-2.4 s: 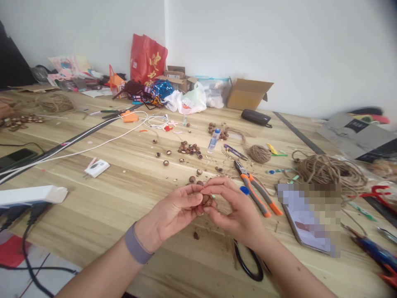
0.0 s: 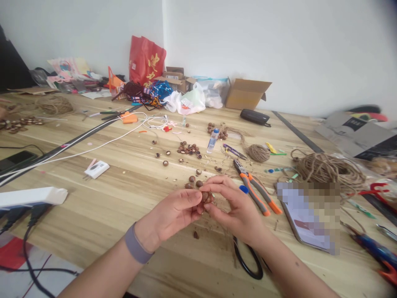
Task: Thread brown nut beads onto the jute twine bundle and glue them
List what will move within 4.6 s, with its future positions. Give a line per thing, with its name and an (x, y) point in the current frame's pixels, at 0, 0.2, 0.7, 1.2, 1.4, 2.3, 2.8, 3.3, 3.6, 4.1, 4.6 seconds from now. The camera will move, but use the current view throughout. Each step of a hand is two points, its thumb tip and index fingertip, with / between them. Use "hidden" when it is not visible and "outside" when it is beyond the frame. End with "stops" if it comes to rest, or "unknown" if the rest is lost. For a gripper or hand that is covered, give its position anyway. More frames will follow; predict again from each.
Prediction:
left hand: (205, 196)/(204, 198) (204, 196)/(204, 199) (204, 195)/(204, 198) (207, 201)/(212, 195) (208, 200)/(213, 196) (205, 198)/(209, 198) (206, 193)/(204, 199) (188, 179)/(200, 184) (192, 194)/(199, 180) (195, 187)/(200, 183) (191, 181)/(196, 180)
right hand: (209, 202)/(199, 192) (209, 203)/(199, 191) (210, 203)/(199, 192) (208, 207)/(201, 191) (207, 208)/(200, 189) (207, 205)/(206, 195) (205, 204)/(205, 195) (207, 198)/(207, 190) stops

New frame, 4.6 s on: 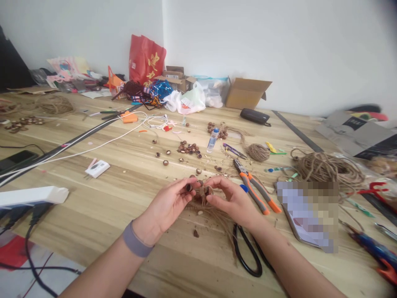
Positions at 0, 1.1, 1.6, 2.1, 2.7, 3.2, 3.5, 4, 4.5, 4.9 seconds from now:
single brown nut shell: (188, 188) (190, 186) (190, 185) (193, 185) (198, 189) (201, 191) (201, 191) (202, 191) (203, 191) (199, 188)
left hand: (191, 181)/(196, 179) (189, 181)/(190, 180) (188, 179)/(191, 178) (191, 185)/(193, 176) (198, 188)/(196, 181) (202, 193)/(201, 186) (203, 193)/(201, 186) (204, 193)/(202, 187) (205, 194)/(201, 188) (201, 189)/(197, 181)

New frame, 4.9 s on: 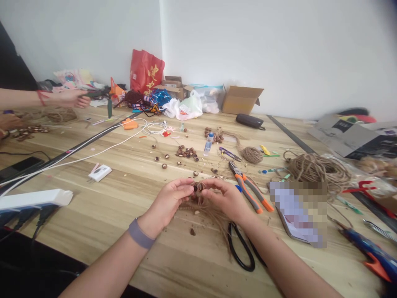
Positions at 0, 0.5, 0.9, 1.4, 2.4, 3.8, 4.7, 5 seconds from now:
single brown nut shell: (195, 188) (192, 183) (190, 181) (193, 189) (190, 183) stops
left hand: (196, 189)/(193, 182) (193, 185)/(190, 180) (192, 183)/(187, 177) (194, 189)/(188, 179) (191, 185)/(188, 179) (193, 181)/(192, 178) (190, 181)/(189, 177) (193, 183)/(190, 179)

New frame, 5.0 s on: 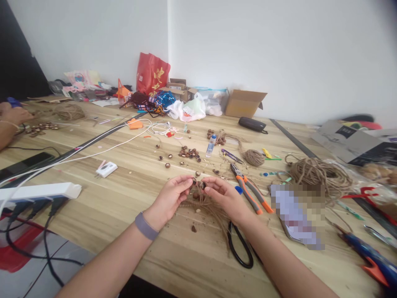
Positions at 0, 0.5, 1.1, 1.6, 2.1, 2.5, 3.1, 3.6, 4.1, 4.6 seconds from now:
brown nut shell cluster: (203, 185) (202, 189) (202, 192) (204, 189) (211, 181) (210, 182) (219, 188) (221, 188) (219, 192) (218, 192)
single brown nut shell: (194, 181) (198, 186) (198, 189) (199, 187) hidden hidden hidden hidden hidden hidden
left hand: (195, 181)/(193, 178) (201, 189)/(196, 185) (203, 191)/(196, 189) (200, 183)/(198, 190) (193, 177)/(195, 182) (185, 172)/(198, 178) (182, 170)/(197, 176) (180, 171)/(192, 174) (181, 171)/(191, 174) (181, 172)/(188, 176)
right hand: (204, 189)/(202, 182) (201, 192)/(198, 184) (201, 195)/(195, 187) (202, 194)/(196, 184) (221, 178)/(212, 179) (223, 179)/(215, 180) (221, 186)/(216, 185) (222, 188)/(214, 186) (219, 191)/(213, 190) (219, 192)/(213, 189)

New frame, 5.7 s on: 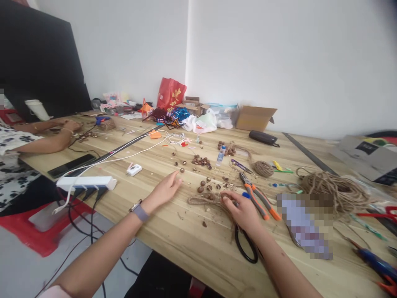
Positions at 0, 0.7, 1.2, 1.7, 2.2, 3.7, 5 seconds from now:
left hand: (180, 179)/(181, 172) (151, 163)/(173, 165) (178, 195)/(174, 165) (176, 179)/(173, 153) (208, 179)/(210, 173) (210, 189)/(210, 194) (203, 178)/(208, 184)

